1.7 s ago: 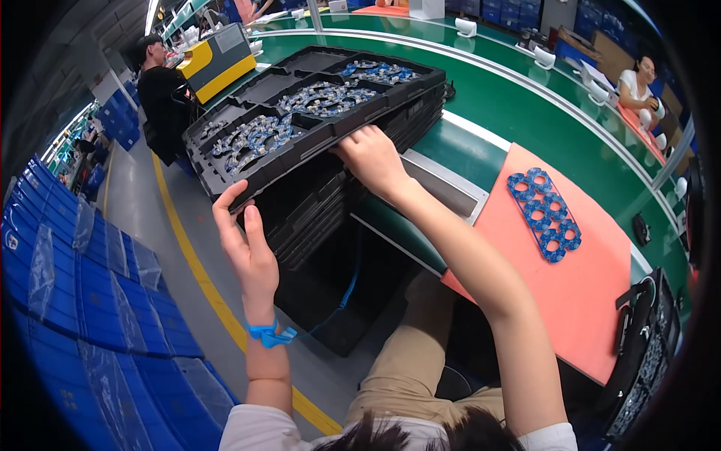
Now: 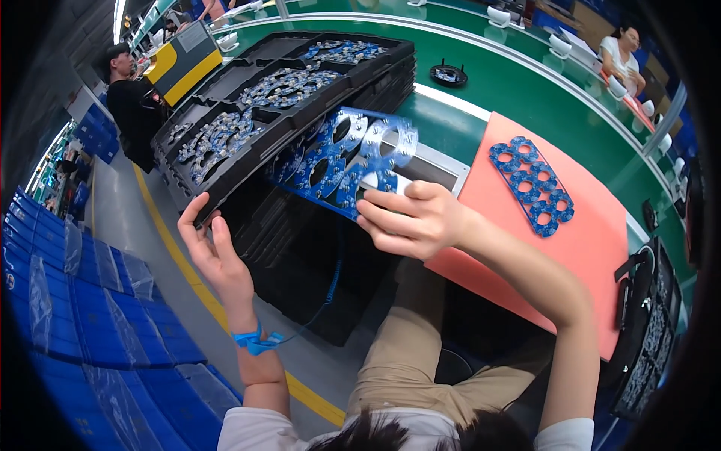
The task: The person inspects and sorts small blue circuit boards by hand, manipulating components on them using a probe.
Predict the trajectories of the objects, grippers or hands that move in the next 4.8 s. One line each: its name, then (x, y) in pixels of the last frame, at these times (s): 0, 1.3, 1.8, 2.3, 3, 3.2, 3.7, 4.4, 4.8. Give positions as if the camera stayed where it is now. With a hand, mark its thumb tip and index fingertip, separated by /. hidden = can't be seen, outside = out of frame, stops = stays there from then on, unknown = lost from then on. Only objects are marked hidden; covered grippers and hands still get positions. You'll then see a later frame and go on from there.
black compartment tray of small circuit boards: (276, 96) (303, 90) (282, 83) (294, 90) (285, 90) (277, 90) (265, 94) stops
blue circuit board panel with ring cutouts: (344, 161) (612, 204) (612, 223) (602, 252) stops
left hand: (217, 216)/(206, 193) (208, 214)/(198, 194) (205, 214)/(195, 194) (205, 204)/(197, 183) (195, 192)/(185, 169) (191, 187)/(180, 164) stops
right hand: (370, 218)/(387, 221) (661, 215)/(667, 207) (621, 262)/(623, 260) (537, 244)/(538, 239) (356, 89)/(364, 76) (356, 84)/(365, 65) (355, 85)/(369, 60) (374, 85)/(375, 85) (372, 91)/(366, 88)

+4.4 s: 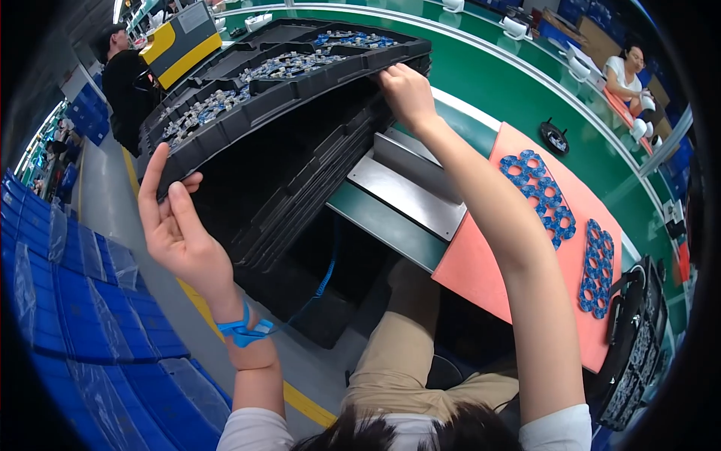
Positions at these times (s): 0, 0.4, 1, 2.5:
black compartment tray of small circuit boards: (282, 74) (284, 73) (288, 75) (300, 67)
right hand: (384, 83)/(386, 82) (383, 88)/(377, 84) (371, 93)/(372, 92) (358, 90)/(367, 84)

